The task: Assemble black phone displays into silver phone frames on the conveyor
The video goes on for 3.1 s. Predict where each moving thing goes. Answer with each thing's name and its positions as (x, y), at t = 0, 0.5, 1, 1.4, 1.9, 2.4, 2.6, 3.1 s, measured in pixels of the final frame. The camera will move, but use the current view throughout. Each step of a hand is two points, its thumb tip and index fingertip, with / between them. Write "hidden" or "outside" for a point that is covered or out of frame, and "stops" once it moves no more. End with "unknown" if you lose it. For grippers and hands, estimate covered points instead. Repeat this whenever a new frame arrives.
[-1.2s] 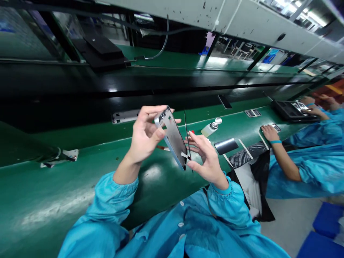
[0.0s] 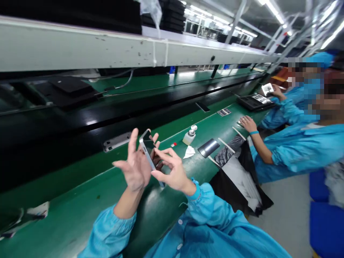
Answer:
silver phone frame: (150, 159) (157, 169) (169, 174) (164, 172) (135, 166) (138, 175) (136, 183) (129, 165)
black phone display: (153, 155) (157, 169) (170, 174) (164, 172) (135, 166) (138, 175) (136, 183) (129, 165)
left hand: (111, 159)/(139, 128) (134, 142)/(158, 140) (160, 150)/(165, 153) (153, 141)/(161, 147) (96, 140)/(121, 138) (79, 167)/(117, 148) (65, 185)/(110, 159) (75, 147)/(104, 142)
right hand: (150, 173)/(152, 148) (164, 147)/(156, 140) (162, 149)/(169, 160) (166, 140)/(167, 157) (156, 180)/(164, 193) (155, 197)/(164, 206) (155, 208)/(157, 213) (139, 196)/(152, 211)

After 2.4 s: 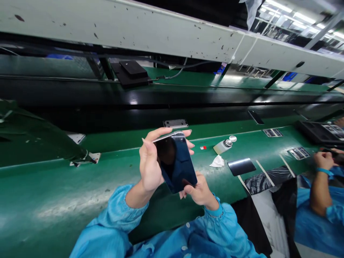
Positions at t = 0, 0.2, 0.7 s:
silver phone frame: (175, 162) (173, 169) (170, 149)
black phone display: (175, 162) (173, 169) (170, 149)
left hand: (147, 137)/(170, 131) (139, 149)/(168, 140) (139, 118)/(157, 122)
right hand: (182, 188)/(183, 201) (180, 199)/(175, 203) (171, 181)/(174, 200)

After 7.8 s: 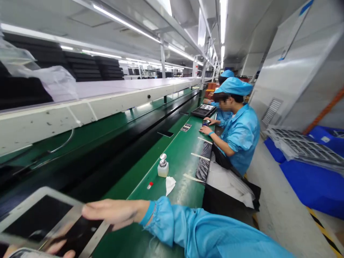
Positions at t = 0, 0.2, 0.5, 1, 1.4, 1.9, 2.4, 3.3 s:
silver phone frame: (30, 254) outside outside outside outside outside hidden hidden
black phone display: hidden (82, 203) (113, 180) (118, 177) (93, 208) (91, 243) (112, 256) outside
left hand: (132, 169)/(127, 152) outside/(49, 226) outside/(35, 256) unknown

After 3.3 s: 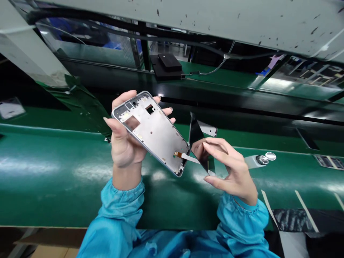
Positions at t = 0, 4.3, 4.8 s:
silver phone frame: (152, 133) (166, 154) (167, 151)
black phone display: (199, 145) (150, 172) (156, 165)
left hand: (112, 114)/(139, 94) (101, 133)/(145, 117) (95, 138)/(140, 119)

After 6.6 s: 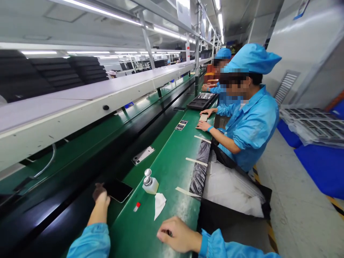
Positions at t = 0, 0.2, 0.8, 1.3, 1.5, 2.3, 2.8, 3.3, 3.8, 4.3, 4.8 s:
silver phone frame: (117, 194) (122, 185) hidden hidden hidden hidden hidden hidden hidden hidden hidden
black phone display: (115, 195) (124, 182) (134, 173) (141, 167) stops
silver phone frame: (143, 155) (143, 155) (148, 149) (116, 162) (105, 201) outside outside (134, 246) (133, 246) outside hidden
right hand: (151, 248)/(164, 240) (158, 240)/(163, 242) (162, 242)/(164, 247) (164, 238)/(166, 250) (163, 241)/(160, 243) outside/(144, 230) outside/(147, 231) outside/(152, 220) outside/(151, 222) outside/(146, 236) (172, 203)/(175, 201)

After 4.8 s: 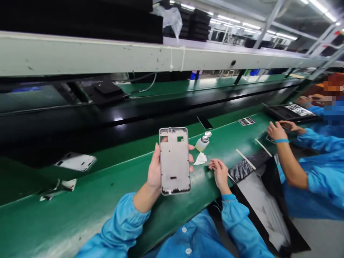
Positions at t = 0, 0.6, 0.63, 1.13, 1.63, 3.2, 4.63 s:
silver phone frame: (175, 161) (177, 182) (177, 181) (168, 156) (167, 147) hidden (152, 134)
black phone display: hidden hidden hidden (226, 151) (229, 147) (188, 133) (148, 114)
left hand: (159, 139)/(185, 136) (155, 158)/(179, 137) (155, 156)/(178, 136) (155, 140)/(172, 130) (146, 135)/(173, 129) unknown
right hand: (212, 158)/(210, 161) (214, 156)/(213, 157) (215, 156)/(214, 156) (220, 153)/(227, 153) (230, 140)/(232, 139) (202, 130)/(196, 126) (187, 148)/(189, 149)

